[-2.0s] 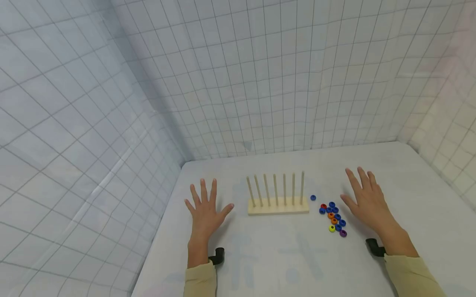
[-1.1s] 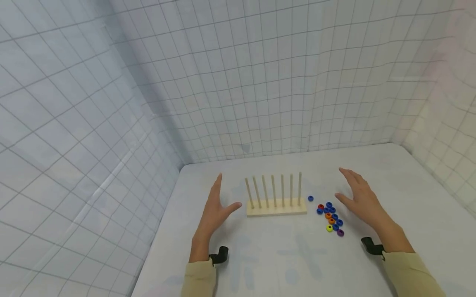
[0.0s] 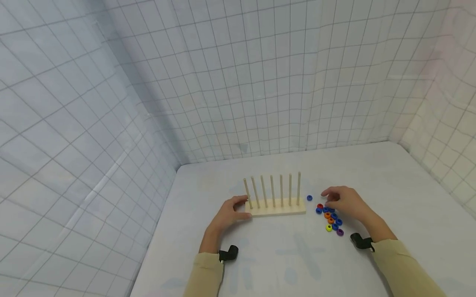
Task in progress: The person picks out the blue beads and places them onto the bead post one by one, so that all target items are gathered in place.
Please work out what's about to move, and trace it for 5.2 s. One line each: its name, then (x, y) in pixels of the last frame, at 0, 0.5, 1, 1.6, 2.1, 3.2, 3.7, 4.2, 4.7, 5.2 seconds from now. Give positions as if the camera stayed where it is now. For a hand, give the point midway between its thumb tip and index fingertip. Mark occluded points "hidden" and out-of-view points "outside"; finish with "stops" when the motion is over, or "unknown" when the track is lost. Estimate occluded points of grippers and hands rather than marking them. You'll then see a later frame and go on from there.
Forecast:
blue bead: (327, 204) (327, 204) (325, 202) (326, 192) (324, 183) (311, 170) (307, 167) (301, 168) (299, 171) (299, 174)
right hand: (315, 200) (314, 201) (314, 199) (313, 188) (311, 178) (299, 164) (296, 163) (289, 164) (287, 166) (288, 171)

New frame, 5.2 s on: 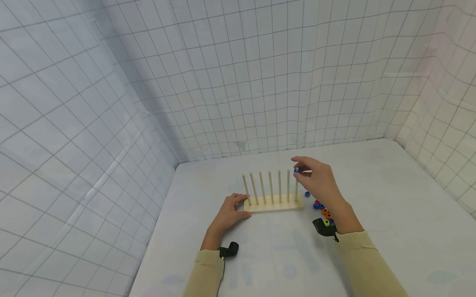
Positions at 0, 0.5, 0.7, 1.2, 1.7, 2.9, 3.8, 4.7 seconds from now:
blue bead: (297, 170) (296, 174) (297, 175) (297, 181) (296, 187) (295, 198) stops
right hand: (286, 167) (286, 174) (286, 177) (285, 182) (285, 188) (286, 199) (292, 188) (296, 190)

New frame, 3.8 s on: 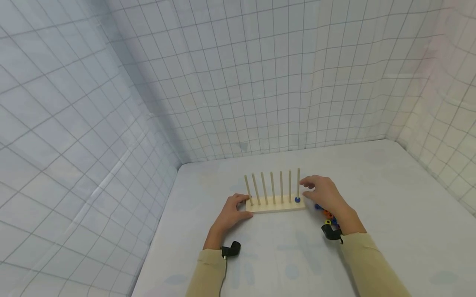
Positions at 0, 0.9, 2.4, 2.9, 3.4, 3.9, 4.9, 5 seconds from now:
blue bead: (308, 194) (308, 194) (307, 193) (309, 190) (309, 185) (309, 179) (308, 169) (308, 167)
right hand: (294, 189) (297, 190) (299, 194) (300, 192) (300, 187) (300, 182) (298, 170) (298, 169)

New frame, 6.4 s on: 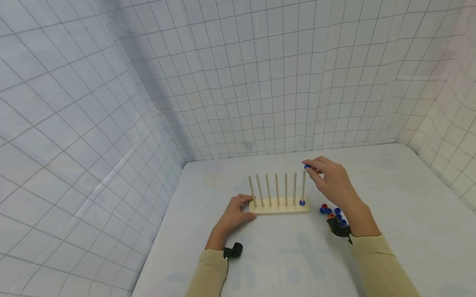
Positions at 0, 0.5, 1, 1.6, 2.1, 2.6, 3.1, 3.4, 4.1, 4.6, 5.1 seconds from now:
blue bead: (307, 167) (304, 168) (304, 170) (304, 171) (304, 174) (303, 176) (303, 181) (303, 185) (303, 196) (302, 198) (302, 200)
right hand: (297, 167) (294, 169) (293, 170) (293, 172) (293, 175) (294, 176) (293, 181) (293, 185) (292, 196) (291, 199) (292, 200)

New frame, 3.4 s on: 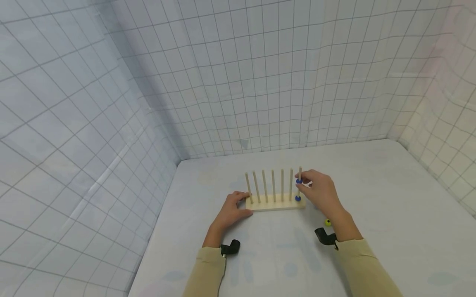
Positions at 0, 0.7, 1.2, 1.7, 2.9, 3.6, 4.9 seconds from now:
blue bead: (299, 181) (298, 192) stops
right hand: (289, 182) (288, 192) (287, 196) (288, 197) (303, 193) (306, 203) (302, 202)

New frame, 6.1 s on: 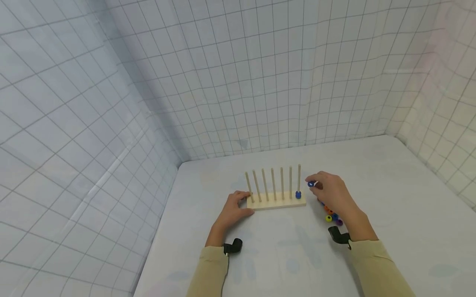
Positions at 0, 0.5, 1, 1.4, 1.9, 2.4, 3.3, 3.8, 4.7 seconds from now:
blue bead: (311, 183) (310, 177) (309, 172) (307, 167) (303, 163) (300, 164) (299, 168) (299, 171) (299, 178)
right hand: (300, 185) (298, 178) (298, 173) (296, 167) (292, 164) (289, 165) (289, 168) (289, 171) (289, 177)

